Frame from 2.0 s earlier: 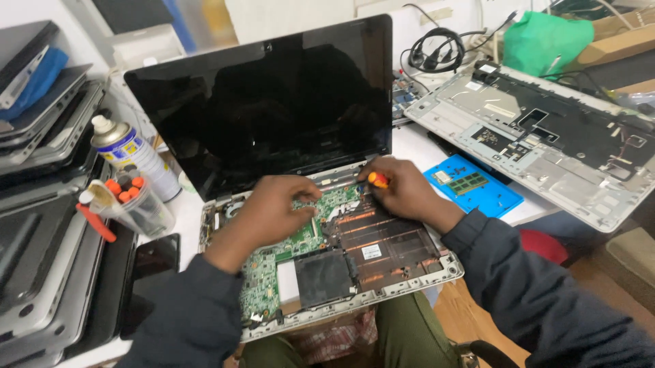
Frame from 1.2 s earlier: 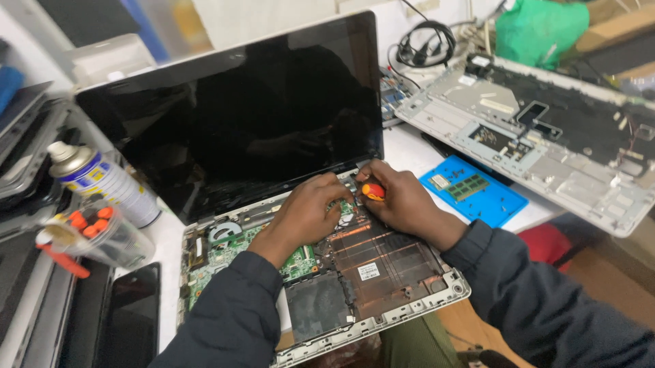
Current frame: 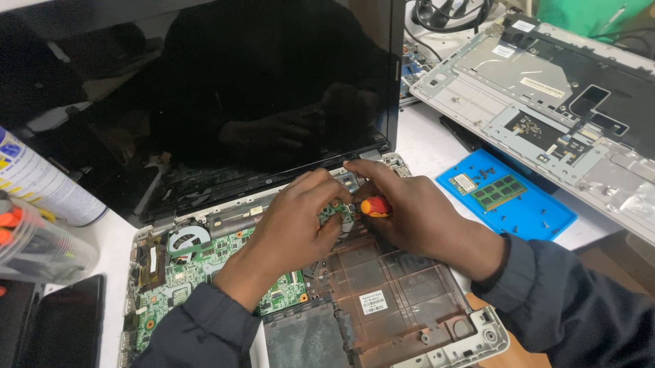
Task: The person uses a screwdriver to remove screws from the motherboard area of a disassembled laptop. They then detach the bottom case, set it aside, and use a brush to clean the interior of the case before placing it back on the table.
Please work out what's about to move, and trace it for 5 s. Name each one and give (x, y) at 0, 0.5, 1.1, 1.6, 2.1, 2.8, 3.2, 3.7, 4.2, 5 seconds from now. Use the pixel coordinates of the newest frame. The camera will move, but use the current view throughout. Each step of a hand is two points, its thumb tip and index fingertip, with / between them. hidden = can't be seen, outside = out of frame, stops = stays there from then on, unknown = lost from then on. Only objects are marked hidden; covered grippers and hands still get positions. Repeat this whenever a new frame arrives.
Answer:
red and orange screwdriver: (374, 206) (374, 209) (376, 205) (391, 191) (402, 173) (377, 209) (373, 213) (374, 211) (374, 212) (377, 206)
right hand: (375, 218)/(352, 166) (373, 218)/(347, 166) (375, 213)/(352, 171) (374, 200)/(359, 160) (372, 190)/(367, 157) (374, 209)/(350, 162) (372, 214)/(345, 166) (371, 215)/(342, 167) (371, 213)/(343, 170) (372, 210)/(345, 179)

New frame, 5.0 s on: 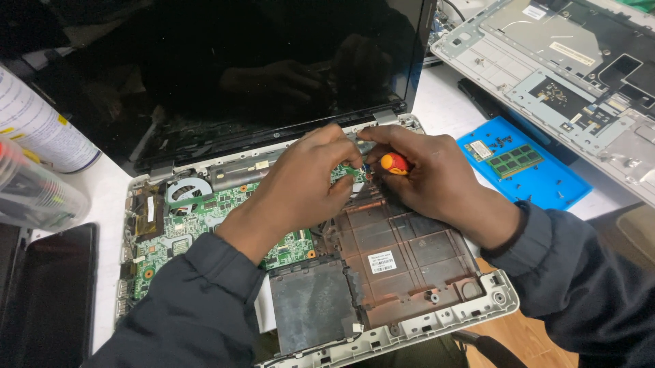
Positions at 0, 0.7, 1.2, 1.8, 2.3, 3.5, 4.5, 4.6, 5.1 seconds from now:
red and orange screwdriver: (393, 164) (394, 162) (391, 162) (394, 161) (401, 158) (417, 148) (472, 121) (472, 117) (394, 155)
left hand: (344, 180)/(352, 174) (347, 179)/(356, 171) (344, 180)/(354, 172) (345, 179)/(354, 174) (345, 181)/(352, 161) (344, 181)/(357, 177) (317, 279)/(332, 197) (298, 319)/(307, 232) outside/(145, 356)
right hand: (386, 168)/(362, 132) (382, 165)/(362, 133) (383, 166)/(361, 134) (383, 168)/(362, 135) (387, 163)/(369, 133) (390, 146)/(381, 122) (425, 113)/(424, 102) (421, 114)/(428, 99) (376, 168)/(363, 154)

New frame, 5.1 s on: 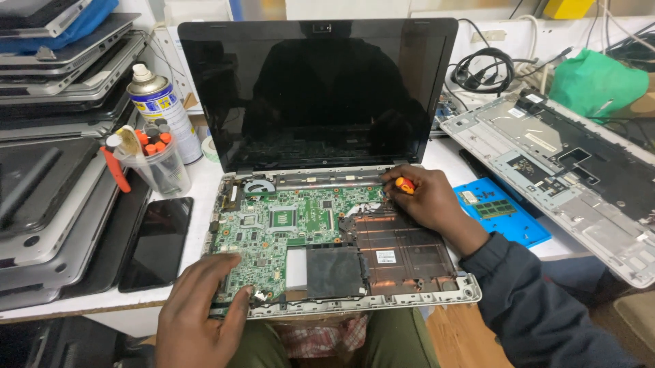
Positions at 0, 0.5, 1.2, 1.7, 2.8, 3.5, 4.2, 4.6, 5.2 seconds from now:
red and orange screwdriver: (405, 185) (405, 190) (367, 266) (273, 298) stops
left hand: (246, 287)/(239, 259) (212, 318)/(208, 292) (207, 338)/(214, 316) (204, 307)/(211, 293) (228, 287)/(238, 289) (234, 288)/(241, 290) (236, 291)/(242, 289) (233, 290)/(240, 295) (238, 288)/(243, 291)
right hand: (392, 193)/(384, 181) (394, 196)/(383, 184) (349, 283)/(333, 264) (255, 311)/(240, 301) (261, 308)/(251, 296) (258, 305)/(247, 298) (260, 307)/(248, 298) (267, 305)/(251, 295) (270, 308)/(251, 296)

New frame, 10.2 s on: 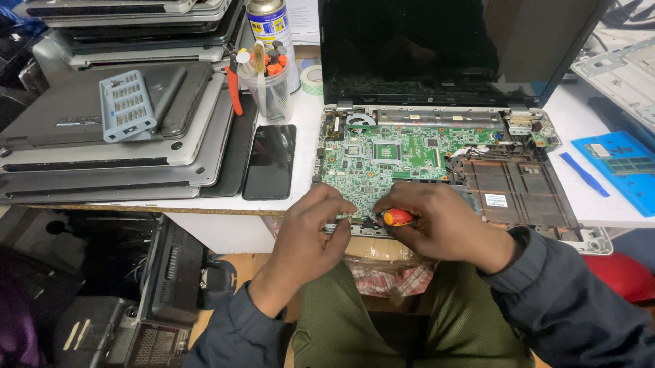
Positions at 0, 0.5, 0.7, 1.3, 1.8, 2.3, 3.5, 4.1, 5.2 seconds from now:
red and orange screwdriver: (396, 217) (390, 210) (388, 209) (381, 205) (377, 191) (386, 185) (563, 195) (637, 229) (578, 275)
left hand: (344, 224)/(356, 217) (355, 224)/(360, 213) (357, 222)/(359, 211) (346, 219)/(353, 210) (353, 210)/(354, 204) (357, 213)/(357, 206) (372, 208)/(355, 209) (372, 245)/(351, 201) (320, 155)/(314, 114)
right hand: (390, 225)/(376, 211) (381, 221)/(368, 214) (379, 221)/(369, 213) (372, 216)/(361, 207) (371, 208)/(377, 210) (378, 207)/(376, 210) (539, 213)/(541, 180) (585, 220)/(590, 200) (544, 265)/(536, 252)

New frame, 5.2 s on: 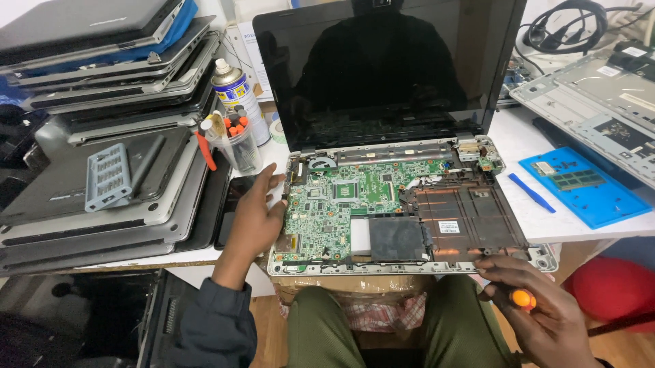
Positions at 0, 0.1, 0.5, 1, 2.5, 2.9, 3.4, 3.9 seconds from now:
red and orange screwdriver: (521, 298) (520, 299) (520, 298) (520, 296) (520, 298) (519, 298) (522, 287) (538, 282)
left hand: (281, 203)/(274, 166) (282, 197)/(274, 160) (289, 196)/(276, 158) (292, 195)/(284, 170) (293, 192)/(285, 179) (308, 243)/(297, 204) (309, 282)/(310, 261) (312, 306)/(321, 279)
right hand: (490, 290)/(482, 278) (489, 291)/(481, 279) (487, 291)/(480, 277) (486, 289)/(480, 278) (482, 288)/(480, 280) (490, 285)/(482, 277) (500, 280)/(491, 274) (500, 279)/(503, 273)

